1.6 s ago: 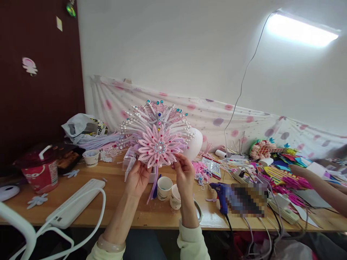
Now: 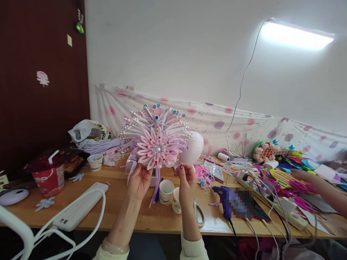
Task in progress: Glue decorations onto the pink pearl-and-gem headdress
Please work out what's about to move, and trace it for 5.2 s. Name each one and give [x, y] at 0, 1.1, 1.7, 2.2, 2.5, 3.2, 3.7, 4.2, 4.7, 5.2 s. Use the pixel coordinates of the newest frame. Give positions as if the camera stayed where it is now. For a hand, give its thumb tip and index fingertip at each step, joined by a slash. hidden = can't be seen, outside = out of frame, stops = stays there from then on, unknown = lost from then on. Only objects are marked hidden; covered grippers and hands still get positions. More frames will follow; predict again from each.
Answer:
pink pearl-and-gem headdress: [157, 139] [160, 138] [163, 140] [164, 140] [164, 139] [159, 139] [155, 138] [147, 142] [145, 141] [149, 152]
left hand: [140, 164]/[140, 151] [138, 163]/[140, 149] [138, 163]/[139, 151] [137, 164]/[139, 153] [138, 164]/[139, 155] [140, 166]/[140, 154] [134, 166]/[134, 154] [129, 165]/[130, 154] [132, 164]/[133, 154] [130, 160]/[133, 159]
right hand: [182, 165]/[180, 166] [168, 159]/[172, 154] [169, 163]/[174, 156] [181, 163]/[181, 160] [180, 163]/[178, 161] [176, 163]/[173, 162] [183, 160]/[180, 163] [173, 169]/[173, 170] [176, 171]/[176, 170] [161, 167]/[159, 164]

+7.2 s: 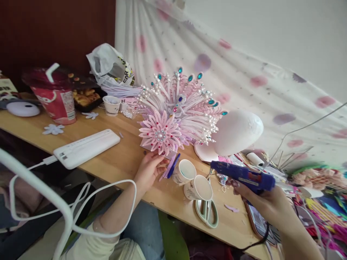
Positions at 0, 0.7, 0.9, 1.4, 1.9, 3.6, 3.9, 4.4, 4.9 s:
blue hot glue gun: [248, 178] [192, 146] [193, 146] [196, 149] [198, 149] hidden [260, 227] [244, 213] [246, 209]
left hand: [167, 156]/[162, 151] [168, 153]/[164, 152] [169, 154]/[165, 155] [172, 157]/[168, 156] [171, 157]/[167, 156] [169, 157]/[171, 153] [168, 158]/[171, 154] [177, 155]/[171, 153] [178, 153]/[172, 153]
right hand: [230, 182]/[230, 180] [185, 149]/[189, 159] [187, 146]/[189, 158] [190, 149]/[191, 161] [190, 150]/[190, 157] unknown

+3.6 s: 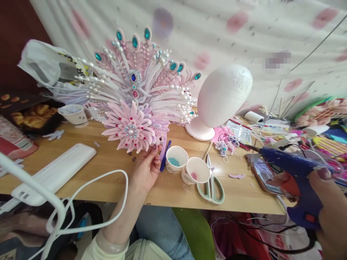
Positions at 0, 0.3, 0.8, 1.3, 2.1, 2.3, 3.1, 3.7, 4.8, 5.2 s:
blue hot glue gun: hidden [268, 191] [250, 179] [252, 175] stops
left hand: [157, 150]/[156, 146] [155, 151]/[155, 147] [158, 147]/[153, 146] [159, 145]/[155, 145] [152, 152]/[149, 145] [152, 153]/[151, 145] [151, 154]/[146, 147] [152, 156]/[147, 150] [152, 155]/[145, 153] [141, 171]/[137, 171]

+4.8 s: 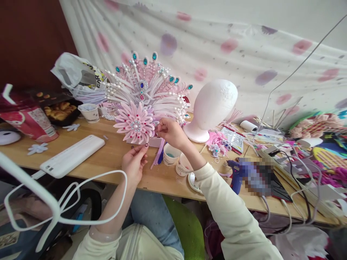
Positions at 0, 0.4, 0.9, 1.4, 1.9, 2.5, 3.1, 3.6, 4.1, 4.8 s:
left hand: [151, 146]/[145, 145] [141, 154]/[138, 156] [117, 152]/[120, 167] [141, 172]/[136, 179] [112, 152]/[117, 148] [144, 147]/[143, 136] [143, 145]/[144, 139] stops
right hand: [158, 134]/[157, 131] [159, 135]/[159, 132] [157, 136]/[157, 132] [152, 136]/[158, 132] stops

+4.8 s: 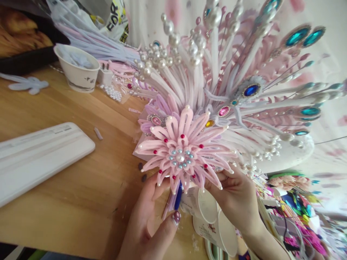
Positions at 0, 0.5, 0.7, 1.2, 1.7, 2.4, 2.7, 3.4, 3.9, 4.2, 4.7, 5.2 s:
left hand: [177, 204]/[166, 168] [178, 206]/[162, 165] [180, 207]/[164, 165] [177, 208]/[164, 167] [178, 209]/[166, 165] [178, 213]/[161, 170] [176, 211]/[162, 167] [177, 209]/[166, 166] [179, 211]/[165, 166] [175, 204]/[163, 166] [173, 200]/[162, 166] [167, 213]/[168, 196]
right hand: [194, 178]/[195, 166] [194, 177]/[196, 169] [195, 177]/[204, 182] [194, 179]/[201, 180] [196, 181]/[196, 178] [193, 177]/[189, 179] [190, 183]/[186, 181] [196, 187]/[191, 181] [197, 179]/[195, 190] [196, 178]/[198, 194] [197, 178]/[197, 192] [198, 178]/[197, 191]

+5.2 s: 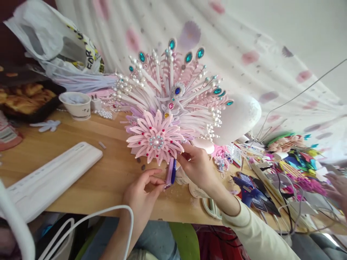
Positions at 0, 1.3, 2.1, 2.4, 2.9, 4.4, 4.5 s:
pink pearl-and-gem headdress: [170, 107] [166, 115] [166, 116] [169, 112] [163, 108] [168, 105] [169, 106]
left hand: [162, 182]/[161, 172] [128, 175]/[127, 166] [149, 171]/[150, 162] [161, 170]/[156, 161] [164, 168]/[157, 154] [164, 168]/[158, 155] [167, 171]/[160, 154]
right hand: [176, 153]/[178, 161] [182, 156]/[179, 154] [171, 160]/[169, 160] [182, 162]/[176, 159] [176, 161]/[171, 158] [179, 155]/[170, 153] [179, 155]/[170, 154]

